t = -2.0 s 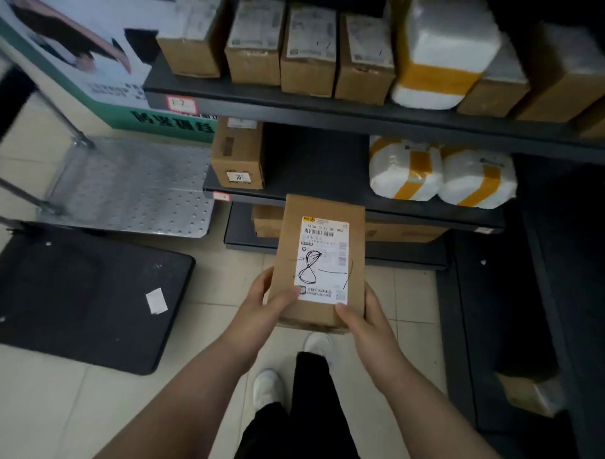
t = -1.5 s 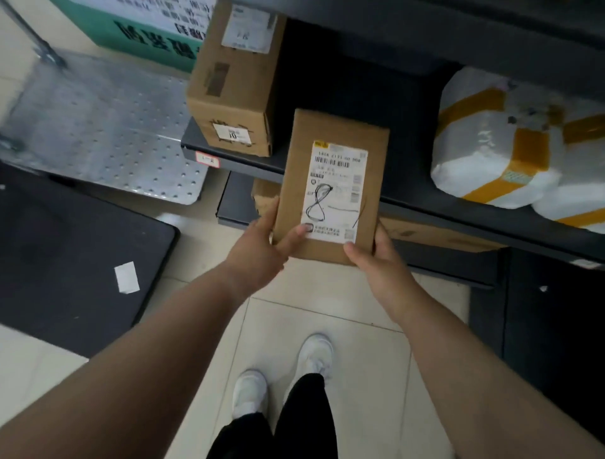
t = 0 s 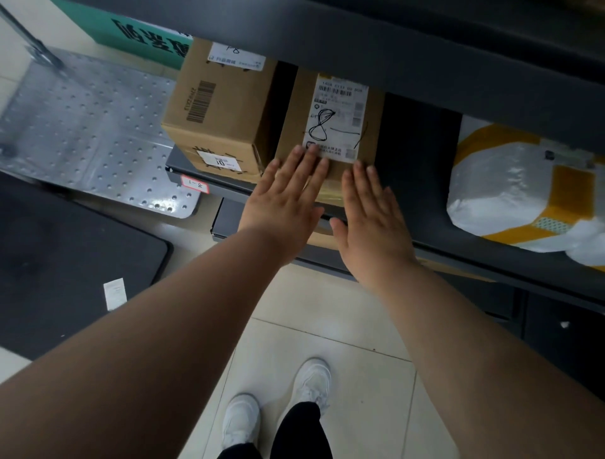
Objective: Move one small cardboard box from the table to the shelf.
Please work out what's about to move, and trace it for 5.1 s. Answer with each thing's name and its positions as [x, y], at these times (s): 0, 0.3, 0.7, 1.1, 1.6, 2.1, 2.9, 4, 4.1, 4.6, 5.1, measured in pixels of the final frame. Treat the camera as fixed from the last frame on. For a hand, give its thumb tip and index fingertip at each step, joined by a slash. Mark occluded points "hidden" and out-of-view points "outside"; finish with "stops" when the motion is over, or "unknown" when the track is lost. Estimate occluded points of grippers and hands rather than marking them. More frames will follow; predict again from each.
left hand: [322, 199]/[320, 149] [327, 174]/[322, 123] [321, 203]/[316, 144] [329, 386]/[354, 256] unknown
right hand: [333, 214]/[352, 163] [335, 187]/[350, 138] [335, 210]/[355, 160] [407, 349]/[480, 256] unknown

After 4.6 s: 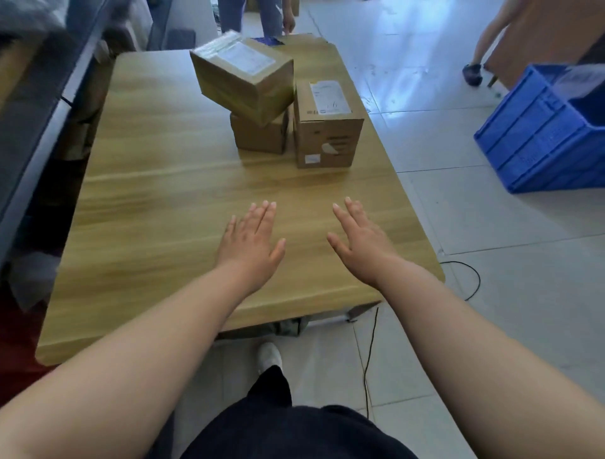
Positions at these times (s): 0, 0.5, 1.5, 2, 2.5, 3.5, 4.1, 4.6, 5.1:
printed cardboard box labeled 1-6: [328, 121] [328, 121] [333, 137] [325, 168] [286, 158] outside hidden hidden hidden
left hand: [282, 234]/[268, 197] [299, 161]/[291, 132] [316, 145]/[296, 133] [293, 168]/[285, 174] [263, 172]/[247, 162] unknown
right hand: [329, 232]/[335, 200] [344, 161]/[351, 139] [369, 138]/[368, 131] [365, 147]/[357, 153] [315, 152]/[312, 141] outside unknown

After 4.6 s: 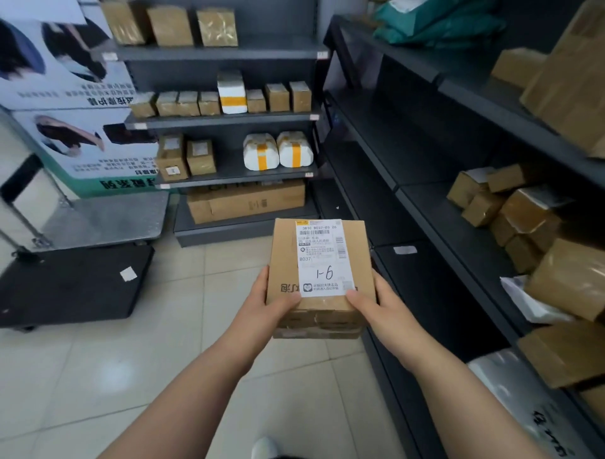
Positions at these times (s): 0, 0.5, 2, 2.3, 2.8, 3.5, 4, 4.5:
printed cardboard box labeled 1-6: [320, 274] [252, 230] [249, 99] [240, 69] [248, 15] outside outside [262, 12]
left hand: [298, 295]/[290, 262] [235, 247]/[229, 224] [240, 107]/[233, 101] [231, 77]/[226, 69] [236, 27]/[231, 16] outside outside [264, 7]/outside
right hand: [345, 288]/[353, 259] [273, 240]/[281, 220] [260, 103]/[266, 96] [251, 76]/[255, 65] [265, 19]/[271, 11] outside outside [264, 6]/outside

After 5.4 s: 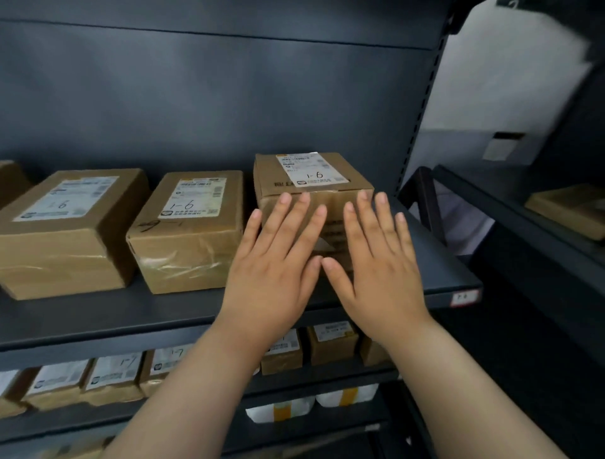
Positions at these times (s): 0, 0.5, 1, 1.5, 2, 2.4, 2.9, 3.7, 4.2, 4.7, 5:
left hand: [315, 253]/[314, 203] [361, 418]/[387, 345] unknown
right hand: [326, 251]/[352, 202] [379, 443]/[459, 394] unknown

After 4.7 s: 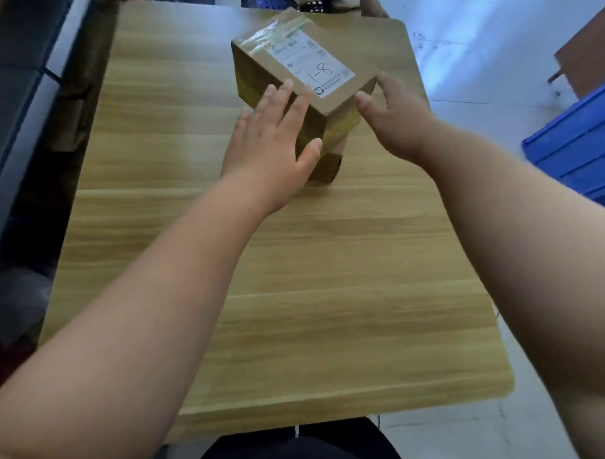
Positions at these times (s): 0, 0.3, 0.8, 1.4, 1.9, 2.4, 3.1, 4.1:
taped cardboard box labeled 1-8: [302, 80] [302, 79] [300, 104] [256, 195] [246, 251] [248, 252] [137, 386] hidden
left hand: [316, 134]/[301, 77] [322, 126]/[306, 81] [322, 142]/[282, 82] [254, 252]/[207, 205] [205, 290]/[179, 269] [226, 287]/[207, 266] outside unknown
right hand: [356, 91]/[369, 70] [355, 83]/[385, 64] [342, 132]/[359, 118] [283, 263]/[307, 239] [277, 290]/[290, 273] [263, 279]/[268, 259] outside unknown

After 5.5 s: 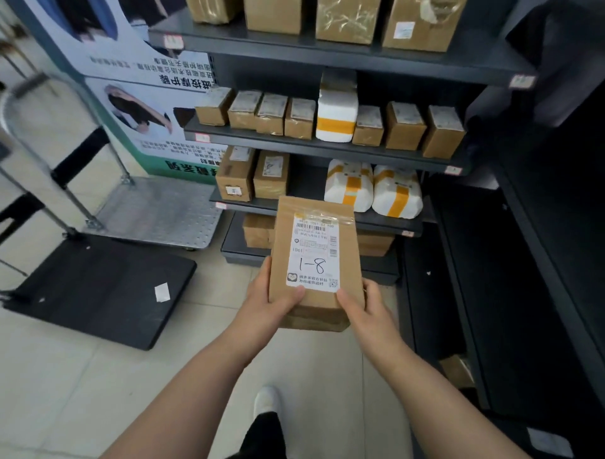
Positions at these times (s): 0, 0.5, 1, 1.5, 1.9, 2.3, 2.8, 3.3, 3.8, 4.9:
taped cardboard box labeled 1-8: [316, 262] [303, 202] [309, 197] [305, 196] [303, 185] [302, 184] [304, 178] [302, 173] [302, 173] hidden
left hand: [308, 288]/[294, 254] [296, 221]/[288, 203] [306, 215]/[294, 202] [299, 218]/[294, 203] [297, 202]/[286, 188] [297, 217]/[296, 205] [296, 202]/[298, 184] [300, 192]/[302, 174] [308, 177]/[321, 152] outside
right hand: [340, 288]/[349, 277] [319, 233]/[323, 225] [319, 221]/[323, 217] [311, 214]/[316, 211] [311, 201]/[319, 194] [301, 220]/[307, 209] [304, 202]/[310, 187] [307, 192]/[314, 179] [318, 183]/[338, 169] outside

